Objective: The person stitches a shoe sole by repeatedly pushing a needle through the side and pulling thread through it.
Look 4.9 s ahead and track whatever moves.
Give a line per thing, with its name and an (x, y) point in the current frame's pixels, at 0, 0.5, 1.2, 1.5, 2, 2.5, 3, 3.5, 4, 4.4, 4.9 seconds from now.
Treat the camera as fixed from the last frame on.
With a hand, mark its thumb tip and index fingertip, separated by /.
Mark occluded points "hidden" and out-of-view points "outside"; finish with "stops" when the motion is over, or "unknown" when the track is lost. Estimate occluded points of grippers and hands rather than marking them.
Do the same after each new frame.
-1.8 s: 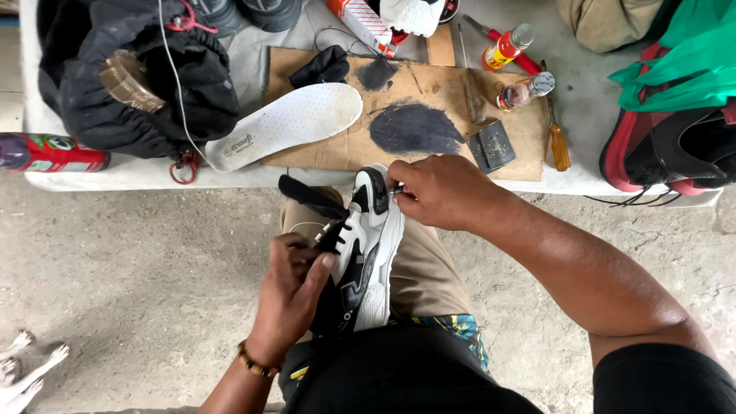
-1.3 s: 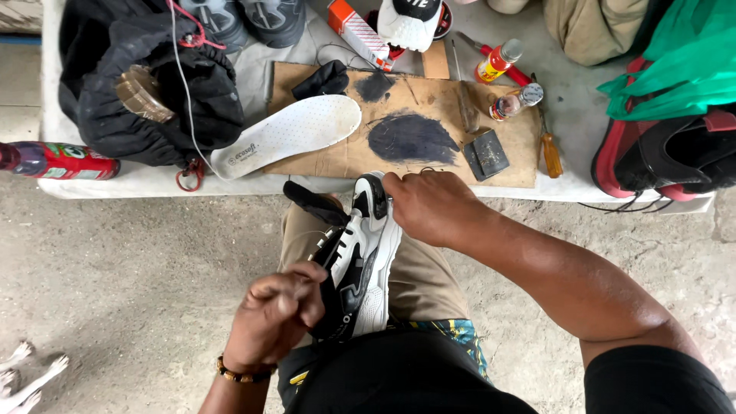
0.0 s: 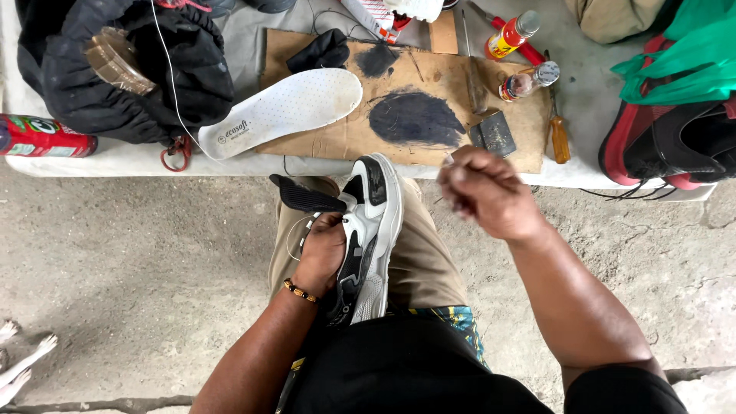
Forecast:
red and black stitching awl: (453, 175) (416, 189) (419, 180) (424, 183) (499, 230) outside (416, 193) (451, 212) (410, 191) (471, 169) (418, 195)
white stitching thread: (291, 233) (291, 228) (309, 220) (312, 219) (480, 208) (367, 218) (294, 225) (304, 225) (324, 248) (296, 224) hidden
left hand: (354, 223)/(356, 221) (261, 272)/(264, 274) (322, 254)/(323, 234) (321, 248)/(323, 231) (351, 246)/(335, 222) (345, 247)/(332, 221) (351, 246)/(339, 218) (355, 243)/(344, 221) (309, 269)/(285, 297) (371, 230)/(354, 230) (385, 214)/(374, 223)
right hand: (455, 171)/(448, 180) (385, 205)/(409, 181) (418, 181)/(412, 172) (423, 187)/(418, 176) (509, 236)/(471, 218) outside/(732, 350) (408, 200)/(407, 177) (452, 182)/(432, 192) (381, 197)/(415, 188) (462, 166)/(462, 150) (417, 199)/(404, 183)

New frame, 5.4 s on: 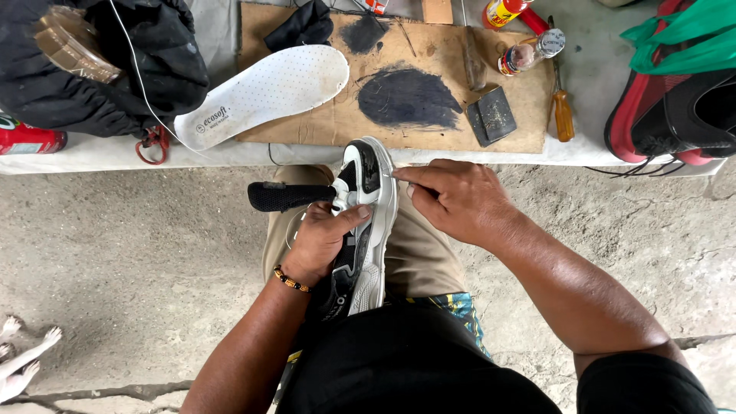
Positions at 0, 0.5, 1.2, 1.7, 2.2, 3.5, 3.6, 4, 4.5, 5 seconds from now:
black and white sneaker: (362, 228) (364, 221) (363, 230) (355, 241) stops
red and black stitching awl: (409, 184) (398, 172) (393, 174) (393, 174) (388, 175) (462, 160) (430, 170) (413, 181) (412, 168) (424, 179)
white stitching thread: hidden hidden hidden (299, 238) (285, 223) (426, 163) (433, 160) (280, 248) (301, 228) (307, 232)
left hand: (371, 211)/(369, 211) (385, 194)/(381, 207) (370, 202)/(360, 199) (275, 271)/(271, 259) (328, 247)/(335, 223) (355, 215)/(356, 217) (355, 228)/(372, 221) (246, 278)/(236, 288) (287, 243)/(293, 234) (290, 249)/(299, 249)
right hand: (414, 184)/(397, 173) (406, 178)/(401, 177) (395, 184)/(396, 168) (396, 184)/(396, 168) (394, 185)/(399, 171) (454, 162)/(446, 165) (404, 188)/(415, 167) (380, 199)/(405, 175) (412, 171)/(407, 160) (419, 182)/(415, 169)

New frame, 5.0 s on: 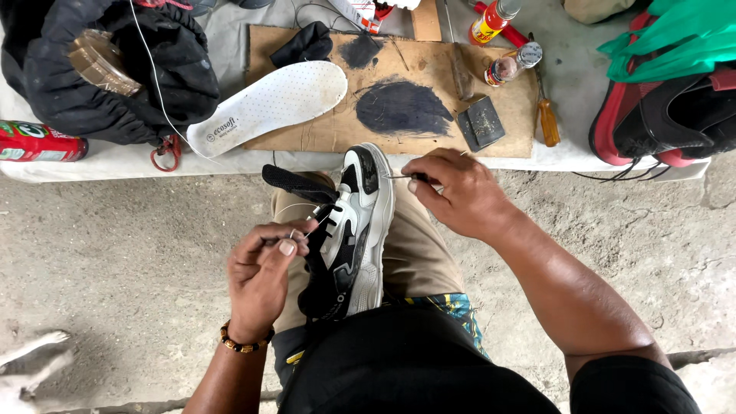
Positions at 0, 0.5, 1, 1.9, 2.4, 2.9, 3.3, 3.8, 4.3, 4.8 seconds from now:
red and black stitching awl: (416, 177) (417, 179) (405, 173) (733, 259) (412, 179) (416, 186) (400, 181) (427, 182) (409, 190) (407, 189)
white stitching thread: (308, 225) (303, 210) (304, 209) (674, 169) (284, 211) (291, 209) (309, 233) hidden hidden hidden
left hand: (292, 240)/(300, 240) (318, 237)/(316, 221) (324, 231)/(317, 215) (332, 234)/(324, 215) (338, 230)/(329, 205) (342, 231)/(328, 214) (286, 251)/(272, 284) (369, 205)/(354, 206) (376, 210)/(358, 217) (379, 206)/(361, 215)
right hand: (412, 180)/(408, 168) (416, 184)/(411, 173) (409, 177)/(404, 169) outside/(696, 245) (409, 188)/(399, 163) (380, 191)/(401, 165) (369, 188)/(406, 182) (427, 186)/(413, 163) (408, 193)/(393, 177) (409, 188)/(393, 180)

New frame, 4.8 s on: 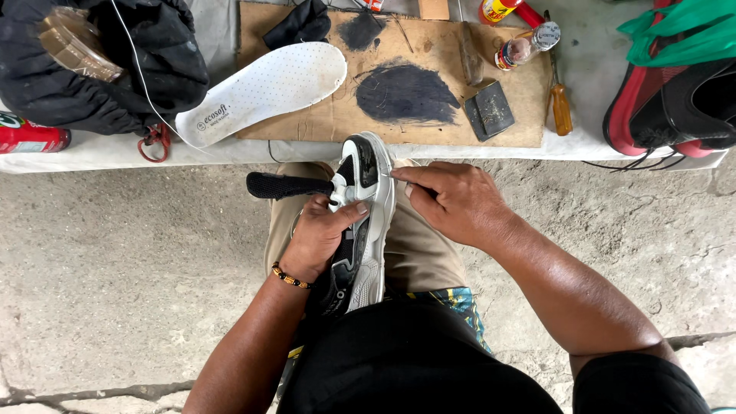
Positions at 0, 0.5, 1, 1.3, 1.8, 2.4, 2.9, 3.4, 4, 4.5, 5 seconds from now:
red and black stitching awl: (411, 184) (395, 177) (394, 176) (389, 177) (389, 173) (394, 177) (393, 175) (390, 175) (414, 171) (457, 163) (414, 182)
white stitching thread: hidden hidden (295, 222) (297, 224) (300, 227) (305, 231) (297, 217) (290, 219) (289, 222) (418, 169) (286, 233)
left hand: (381, 202)/(362, 211) (381, 198)/(369, 209) (370, 203)/(362, 213) (377, 207)/(373, 205) (364, 197)/(364, 200) (285, 256)/(287, 250) (308, 242)/(317, 231) (344, 212)/(352, 196) (340, 215)/(351, 198) (343, 218)/(353, 210) (255, 260)/(243, 267)
right hand: (413, 184)/(396, 174) (406, 182)/(410, 186) (408, 178)/(394, 173) (400, 180)/(391, 181) (394, 182)/(390, 171) (398, 187)/(400, 173) (397, 184)/(402, 174) (388, 184)/(397, 169) (389, 188)/(430, 165) (460, 161)/(453, 162) (389, 192)/(408, 172)

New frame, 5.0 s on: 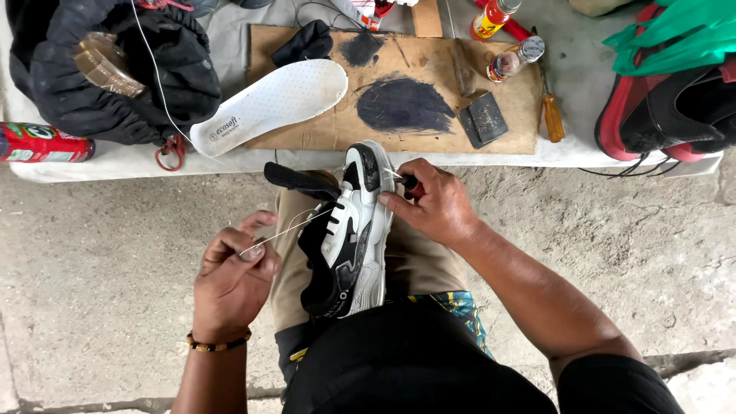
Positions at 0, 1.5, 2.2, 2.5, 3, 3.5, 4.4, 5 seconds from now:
red and black stitching awl: (409, 184) (467, 209) (527, 229) (414, 187) (425, 184) (403, 187) (410, 194) (406, 190)
white stitching thread: (287, 230) (449, 189) (446, 213) (273, 219) (283, 223) (309, 240) (292, 238) (293, 236)
left hand: (259, 255)/(247, 260) (321, 232)/(322, 215) (328, 232)/(324, 213) (332, 233)/(327, 212) (338, 232)/(335, 215) (304, 254)/(287, 286) (373, 214)/(363, 206) (379, 217)/(371, 206)
right hand: (386, 194)/(403, 175) (472, 206)/(441, 198) (510, 224)/(498, 204) (405, 192)/(397, 181) (393, 189)/(405, 163) (377, 193)/(407, 190) (411, 198)/(397, 181) (411, 193)/(398, 186)

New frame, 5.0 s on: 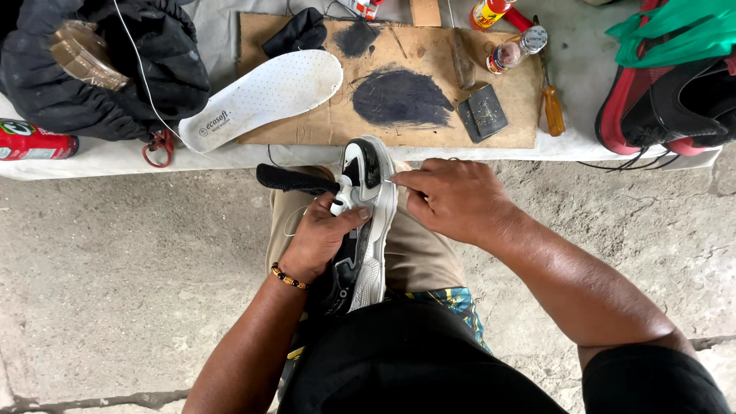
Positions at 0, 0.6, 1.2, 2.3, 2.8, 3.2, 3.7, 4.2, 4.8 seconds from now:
red and black stitching awl: (405, 187) (392, 182) hidden (388, 182) (389, 180) (385, 181) (390, 180) (396, 179) (453, 162)
white stitching thread: (290, 235) hidden hidden hidden (302, 229) hidden hidden hidden (416, 166)
left hand: (377, 215)/(369, 203) (370, 210)/(366, 209) (377, 210)/(374, 206) (352, 206)/(345, 213) (263, 252)/(275, 256) (317, 227)/(323, 206) (338, 220)/(350, 200) (345, 216)/(355, 205) (344, 218)/(352, 204)
right hand: (411, 191)/(397, 183) (402, 187)/(397, 184) (399, 188)/(406, 187) (390, 191)/(391, 179) (395, 189)/(398, 177) (390, 188)/(395, 177) (393, 188)/(396, 178) (392, 184)/(401, 167) (458, 159)/(448, 160)

